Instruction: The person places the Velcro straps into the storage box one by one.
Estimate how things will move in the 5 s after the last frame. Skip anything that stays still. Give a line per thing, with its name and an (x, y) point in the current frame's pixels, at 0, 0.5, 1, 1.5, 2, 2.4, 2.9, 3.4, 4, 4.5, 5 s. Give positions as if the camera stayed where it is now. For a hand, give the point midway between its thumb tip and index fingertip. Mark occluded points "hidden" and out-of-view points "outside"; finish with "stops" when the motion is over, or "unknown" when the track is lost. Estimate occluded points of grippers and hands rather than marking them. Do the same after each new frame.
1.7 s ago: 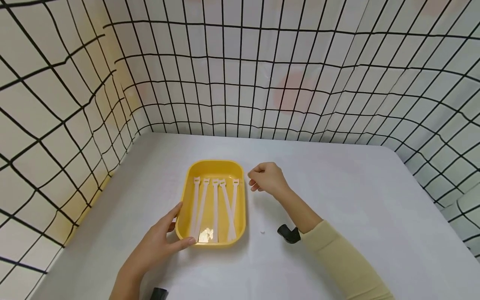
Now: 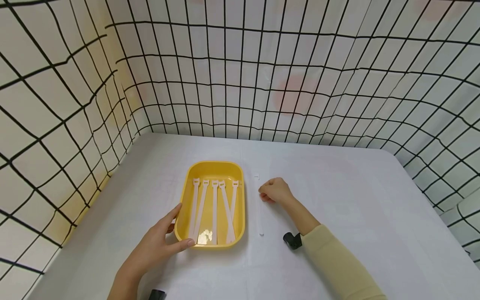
white Velcro strap: (259, 207) (259, 207) (260, 207) (261, 207) (260, 206) (259, 205) (260, 204) (261, 196) (256, 187) (243, 189) (224, 193)
right hand: (263, 191) (264, 193) (263, 197) (263, 196) (263, 197) (262, 195) (261, 192) (263, 182) (259, 174) (247, 174) (230, 177)

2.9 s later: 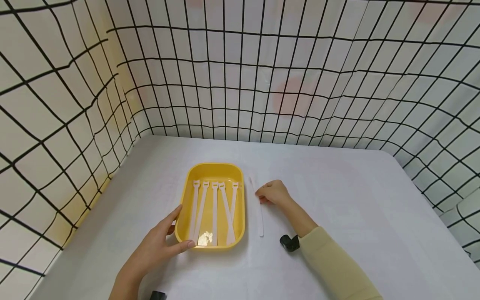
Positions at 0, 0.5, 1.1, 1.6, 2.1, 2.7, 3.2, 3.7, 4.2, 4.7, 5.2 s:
white Velcro strap: (259, 205) (261, 197) (256, 188) (243, 190) (224, 194) (210, 197) (207, 201) (208, 206) (209, 210) stops
right hand: (260, 194) (263, 183) (259, 175) (247, 175) (230, 179) (215, 184) (211, 191) (212, 195) (214, 201) (216, 203) (216, 204)

